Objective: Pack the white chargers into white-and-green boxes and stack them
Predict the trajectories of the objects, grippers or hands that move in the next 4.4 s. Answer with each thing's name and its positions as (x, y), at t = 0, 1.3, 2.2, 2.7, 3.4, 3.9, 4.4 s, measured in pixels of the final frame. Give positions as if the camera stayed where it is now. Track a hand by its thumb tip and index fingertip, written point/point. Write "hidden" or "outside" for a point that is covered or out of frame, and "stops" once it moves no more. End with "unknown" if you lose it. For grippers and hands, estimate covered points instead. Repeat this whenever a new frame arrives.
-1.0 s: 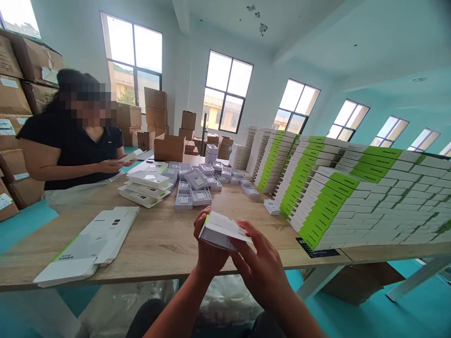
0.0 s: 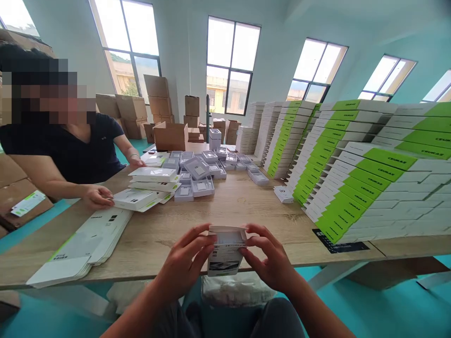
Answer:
white-and-green box: (225, 251) (225, 252) (235, 254) (374, 138) hidden hidden hidden
left hand: (207, 245)/(215, 242) (216, 244)/(224, 234) (227, 266)/(228, 250) unknown
right hand: (246, 250)/(243, 242) (242, 249)/(235, 238) (248, 261)/(253, 247) (367, 168)/(387, 150) (250, 227)/(250, 224) (241, 231)/(239, 228) (242, 230)/(238, 228)

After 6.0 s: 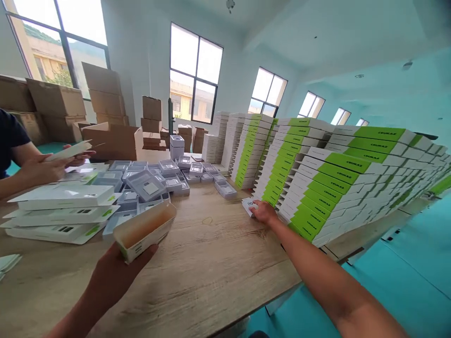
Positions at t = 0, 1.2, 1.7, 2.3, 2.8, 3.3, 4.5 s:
white-and-green box: (144, 231) (161, 242) (162, 240) (153, 236) (136, 231) (128, 234) (172, 260)
small printed card: (249, 205) (223, 223) (142, 271) (120, 263) hidden hidden hidden
plastic tray with white charger: (147, 185) (147, 185) (147, 185) (147, 185) (147, 185) (147, 191) (211, 289)
left hand: (153, 246)/(144, 240) (157, 249)/(157, 232) (153, 250)/(152, 233) (147, 246)/(143, 229) (133, 241)/(128, 227) (130, 242)/(122, 225) (163, 264)/(165, 247)
right hand: (250, 207)/(251, 202) (236, 216)/(235, 219) (172, 271)/(177, 259) (166, 260)/(172, 257) (180, 218)/(178, 216) (150, 189)/(130, 198) (223, 314)/(220, 266)

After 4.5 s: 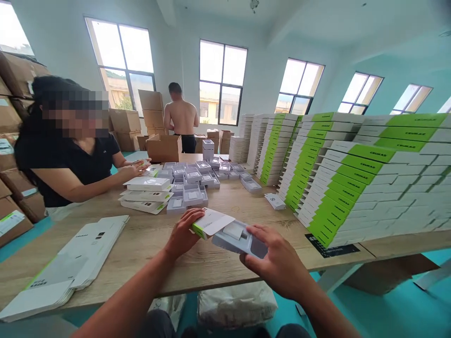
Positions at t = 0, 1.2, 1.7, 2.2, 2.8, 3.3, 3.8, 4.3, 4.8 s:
white-and-green box: (211, 223) (218, 265) (214, 268) (214, 266) (224, 269) (341, 131) (351, 133) stops
left hand: (206, 226)/(207, 215) (202, 267)/(210, 251) (204, 267)/(206, 268) (207, 252)/(213, 247) (216, 271)/(217, 253) unknown
right hand: (246, 254)/(245, 229) (235, 263)/(229, 248) (230, 265)/(227, 263) (228, 252)/(226, 256) (236, 278)/(236, 247) (343, 163)/(352, 137) (312, 179)/(311, 168) (234, 230)/(238, 237) (234, 232)/(237, 239)

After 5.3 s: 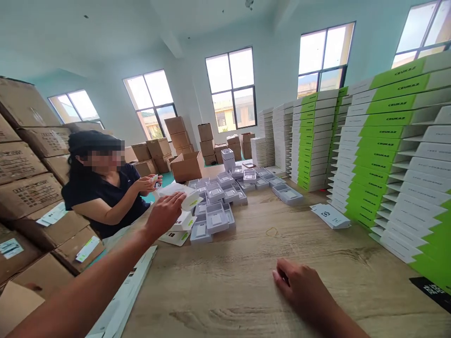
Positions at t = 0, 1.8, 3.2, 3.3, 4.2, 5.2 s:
white-and-green box: (179, 195) (211, 250) (176, 249) (179, 250) (243, 333) outside
plastic tray with white charger: (219, 220) (219, 220) (219, 222) (218, 222) (293, 311) hidden
left hand: (181, 208)/(186, 200) (223, 258)/(220, 252) (206, 263)/(204, 241) (207, 265)/(204, 241) (231, 280)/(236, 264) (241, 317)/(245, 290)
right hand: (278, 271)/(283, 283) (330, 219)/(329, 214) (221, 215)/(206, 221) (217, 217)/(205, 221) (292, 337)/(293, 272) outside/(327, 299)

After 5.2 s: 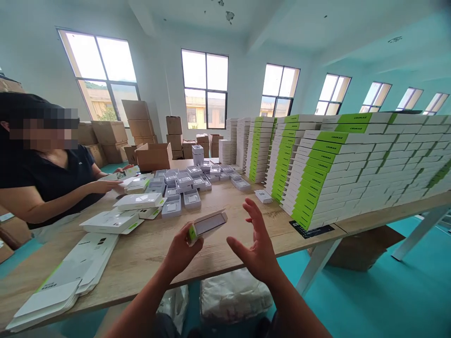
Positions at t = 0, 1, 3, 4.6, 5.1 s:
white-and-green box: (207, 226) (208, 251) (316, 121) hidden (285, 132)
white-and-green box: (140, 200) (140, 200) (140, 200) (167, 222) (172, 206)
left hand: (202, 238)/(206, 226) (196, 253)/(198, 250) (178, 267)/(181, 253) (173, 233)/(171, 209) (182, 206)/(178, 207)
right hand: (229, 237)/(241, 204) (217, 247)/(218, 246) (314, 139)/(325, 129) (167, 244)/(173, 218) (254, 195)/(253, 190)

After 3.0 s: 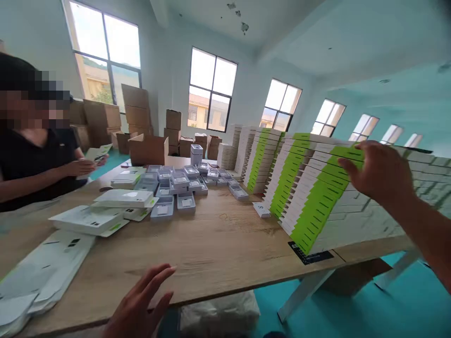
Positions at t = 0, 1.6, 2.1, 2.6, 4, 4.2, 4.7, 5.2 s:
white-and-green box: (350, 148) hidden (310, 153) stops
white-and-green box: (125, 198) (157, 228) (165, 208) (176, 218) (189, 224) (190, 230) (181, 229) (169, 216)
small printed card: (261, 208) (261, 208) (256, 208) (260, 209) (239, 211) (195, 229) hidden hidden
plastic tray with white charger: (186, 203) (186, 203) (186, 203) (186, 203) (186, 203) (186, 203) (186, 203) (189, 250)
left hand: (164, 297)/(169, 277) (164, 250)/(164, 219) (177, 216)/(172, 216) (184, 225)/(177, 223) (184, 231)/(182, 222) (182, 235)/(183, 223) (178, 232)/(177, 217) (169, 220)/(164, 210)
right hand: (334, 164)/(342, 155) (153, 264)/(165, 230) (253, 210)/(252, 204) (261, 212)/(262, 209) (249, 212)/(248, 204) (213, 245)/(201, 235) (192, 217)/(185, 211) (198, 279)/(187, 248)

